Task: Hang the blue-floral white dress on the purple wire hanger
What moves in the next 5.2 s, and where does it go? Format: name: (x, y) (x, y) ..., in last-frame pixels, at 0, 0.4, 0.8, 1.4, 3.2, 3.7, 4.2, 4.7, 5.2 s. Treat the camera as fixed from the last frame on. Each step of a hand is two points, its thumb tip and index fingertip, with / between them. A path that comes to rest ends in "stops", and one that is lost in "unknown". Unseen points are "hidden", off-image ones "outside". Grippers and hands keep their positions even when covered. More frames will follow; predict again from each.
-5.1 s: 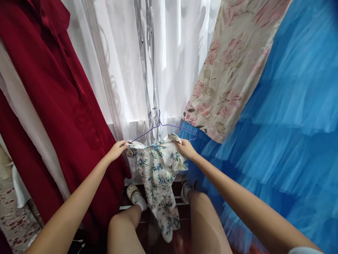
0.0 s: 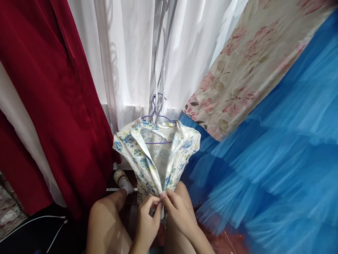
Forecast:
white dress with blue flowers: (156, 166) (154, 167) (154, 166) (157, 163) (185, 181) (166, 166) (155, 154) (157, 168) (157, 166)
purple wire hanger: (156, 127) (156, 127) (156, 127) (156, 127) (156, 127) (156, 127) (151, 119) (155, 120) (148, 110)
left hand: (161, 203)/(164, 206) (167, 209)/(169, 213) (167, 206)/(167, 209) (157, 129)/(157, 130) (168, 173)/(169, 179) (151, 183)/(152, 171) (112, 130)/(115, 131) (131, 122)/(130, 123) (132, 116)/(128, 121)
right hand: (163, 193)/(166, 204) (169, 163)/(172, 171) (163, 124)/(165, 130) (161, 136)/(163, 141) (186, 130)/(186, 130) (171, 126)/(172, 126) (177, 122)/(178, 121) (191, 130)/(182, 137) (197, 110)/(187, 117)

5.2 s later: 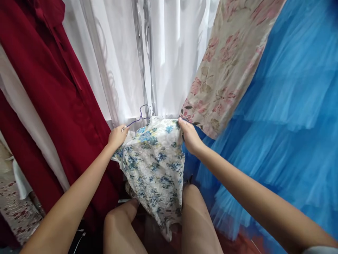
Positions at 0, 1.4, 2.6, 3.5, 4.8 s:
white dress with blue flowers: (154, 169) (156, 178) (155, 180) (156, 184) (159, 182)
purple wire hanger: (144, 121) (165, 128) (157, 129) stops
left hand: (130, 128)/(127, 133) (147, 151)/(150, 159) (152, 214)/(149, 204) unknown
right hand: (179, 118)/(174, 124) (191, 149)/(191, 138) (179, 210)/(176, 197) (172, 199)/(178, 209) (161, 137)/(163, 140)

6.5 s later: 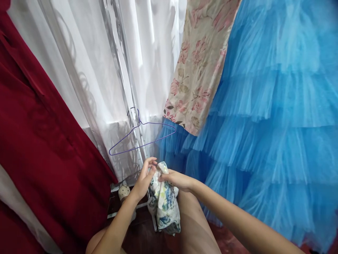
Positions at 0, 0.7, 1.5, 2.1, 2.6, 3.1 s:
white dress with blue flowers: (164, 199) (149, 198) (138, 178) (148, 174) (145, 179) (142, 184)
purple wire hanger: (142, 135) (142, 135) (142, 133) (144, 131) (140, 133) (135, 136)
left hand: (157, 168)/(159, 163) (127, 196)/(124, 202) (109, 150)/(110, 149) (119, 143)/(123, 141) unknown
right hand: (159, 179)/(156, 179) (157, 142)/(152, 143) (158, 143)/(156, 140) (169, 134)/(169, 127) unknown

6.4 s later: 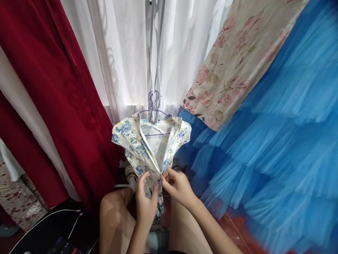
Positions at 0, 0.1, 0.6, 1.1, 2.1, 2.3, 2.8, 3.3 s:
white dress with blue flowers: (151, 157) (154, 155) (156, 152) (157, 155) (156, 158) (165, 167) (173, 184) (176, 168)
left hand: (154, 185)/(147, 175) (162, 179)/(159, 172) (165, 182)/(166, 185) (154, 145)/(151, 136) (114, 130)/(116, 130) (136, 142)/(135, 143) (182, 156)/(184, 157) (155, 167)/(159, 165)

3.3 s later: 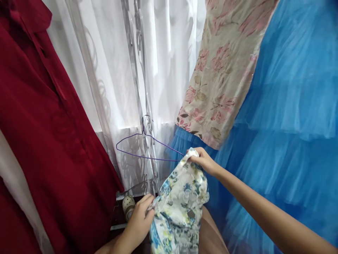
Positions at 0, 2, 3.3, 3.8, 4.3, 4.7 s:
white dress with blue flowers: (180, 208) (153, 187) (149, 217) (121, 238) (149, 190) (158, 200)
purple wire hanger: (147, 146) (147, 141) (117, 144) (141, 169) (155, 136) (157, 147)
left hand: (154, 208)/(160, 204) (122, 147)/(121, 151) (111, 143)/(115, 147) unknown

